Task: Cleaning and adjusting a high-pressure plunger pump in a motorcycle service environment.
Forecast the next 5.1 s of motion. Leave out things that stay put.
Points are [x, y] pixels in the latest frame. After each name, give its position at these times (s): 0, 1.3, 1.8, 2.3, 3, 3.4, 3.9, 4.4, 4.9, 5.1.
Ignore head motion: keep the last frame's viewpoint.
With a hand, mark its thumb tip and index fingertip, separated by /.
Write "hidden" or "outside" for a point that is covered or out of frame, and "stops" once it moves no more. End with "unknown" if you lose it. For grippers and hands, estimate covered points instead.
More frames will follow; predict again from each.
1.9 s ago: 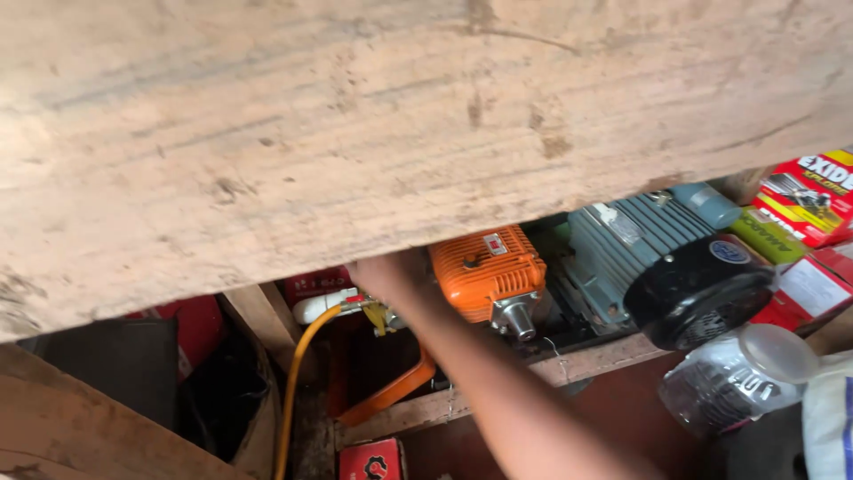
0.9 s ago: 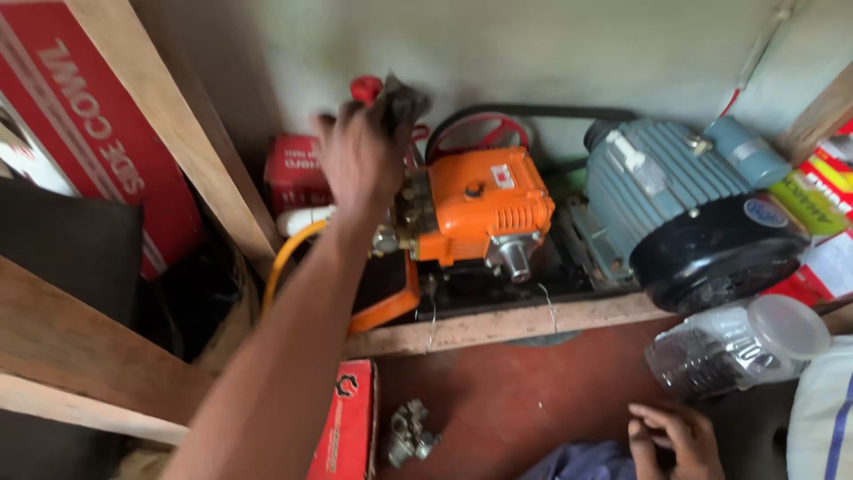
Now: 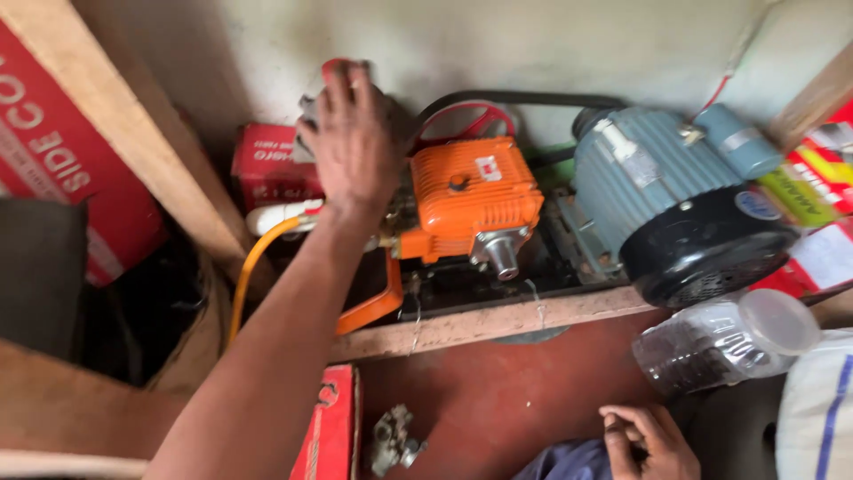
grey cleaning rag: [389, 123] [376, 150] [369, 151] [391, 127] [368, 135] [355, 95] [382, 123] [391, 109] [378, 145] [381, 159]
left hand: [391, 136]/[359, 76] [334, 106]/[316, 106] [372, 139]/[319, 117] [359, 71]/[342, 74] [373, 141]/[336, 107] [370, 99]/[320, 74] [373, 63]/[355, 46] [380, 95]/[360, 74] [377, 93]/[360, 83] [376, 89]/[359, 82]
right hand: [609, 419]/[607, 410] [593, 416]/[596, 415] [591, 406]/[589, 397] [588, 388]/[587, 384] [392, 194]/[402, 164] [357, 182]/[369, 161] [378, 122]/[372, 110] [367, 136]/[402, 102] [357, 165]/[382, 129] [366, 190]/[388, 154]

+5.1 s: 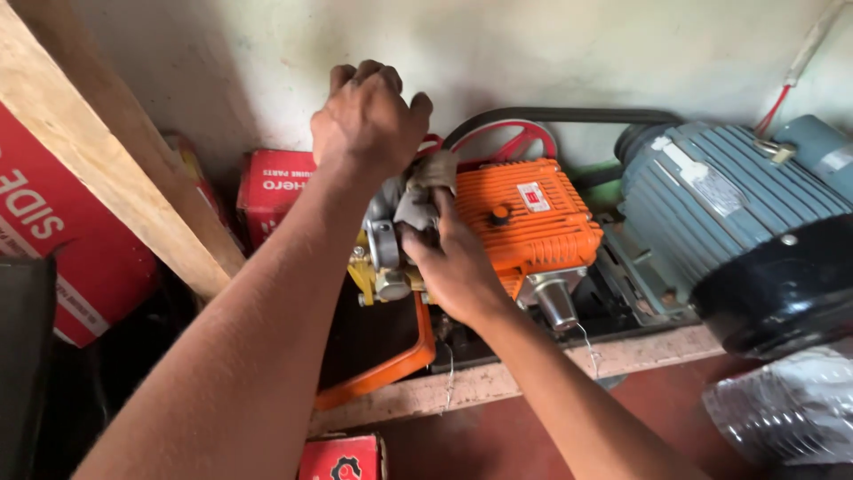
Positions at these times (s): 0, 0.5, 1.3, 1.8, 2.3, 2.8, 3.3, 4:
grey cleaning rag: [425, 191] [430, 200] [433, 182] [455, 136] [455, 182] [433, 226] [438, 215] [408, 218]
left hand: [423, 99]/[398, 92] [429, 97]/[401, 97] [428, 95]/[402, 100] [432, 90]/[404, 96] [432, 99]/[408, 101] [424, 103]/[402, 103] [425, 124]/[382, 79] [398, 122]/[339, 72]
right hand: [408, 232]/[433, 183] [403, 232]/[432, 203] [401, 229]/[421, 171] [429, 181]/[448, 129] [445, 190]/[462, 139] [432, 270]/[437, 242] [421, 261]/[429, 231] [401, 245]/[417, 201]

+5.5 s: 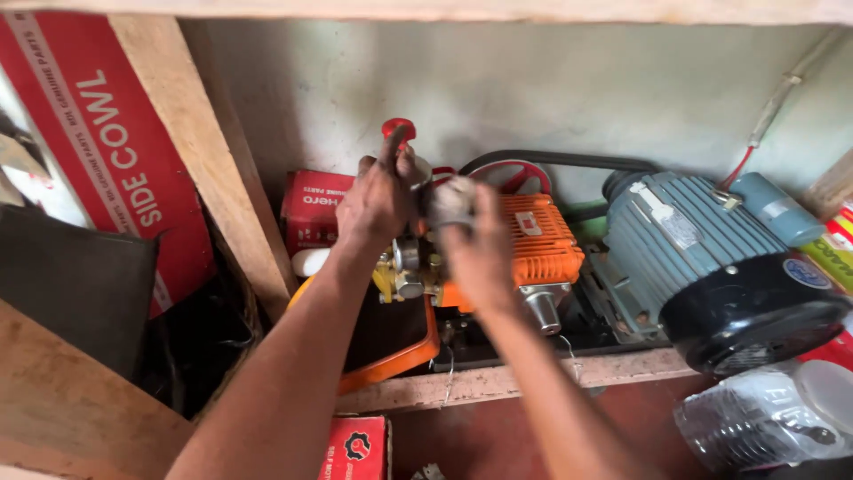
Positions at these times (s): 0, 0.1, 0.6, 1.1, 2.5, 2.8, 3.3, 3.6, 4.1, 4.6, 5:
grey cleaning rag: [448, 204] [424, 241] [466, 210] [450, 222] [437, 245] [435, 286] [445, 269] [463, 221] [461, 211] [429, 160] [474, 224]
left hand: [407, 155]/[399, 130] [408, 153]/[400, 127] [408, 151]/[392, 125] [415, 156]/[388, 126] [440, 186]/[385, 122] [436, 181]/[384, 117] [438, 181]/[389, 121] [436, 183]/[394, 126] [429, 179]/[396, 129] [406, 169]/[403, 124] [407, 160]/[395, 125]
right hand: [443, 211]/[456, 190] [387, 262]/[413, 215] [437, 249]/[458, 213] [450, 251]/[442, 230] [418, 274]/[429, 259] [445, 299]/[437, 258] [452, 313]/[439, 266] [462, 256]/[471, 217] [468, 224]/[469, 202] [390, 158]/[410, 150] [505, 246]/[488, 195]

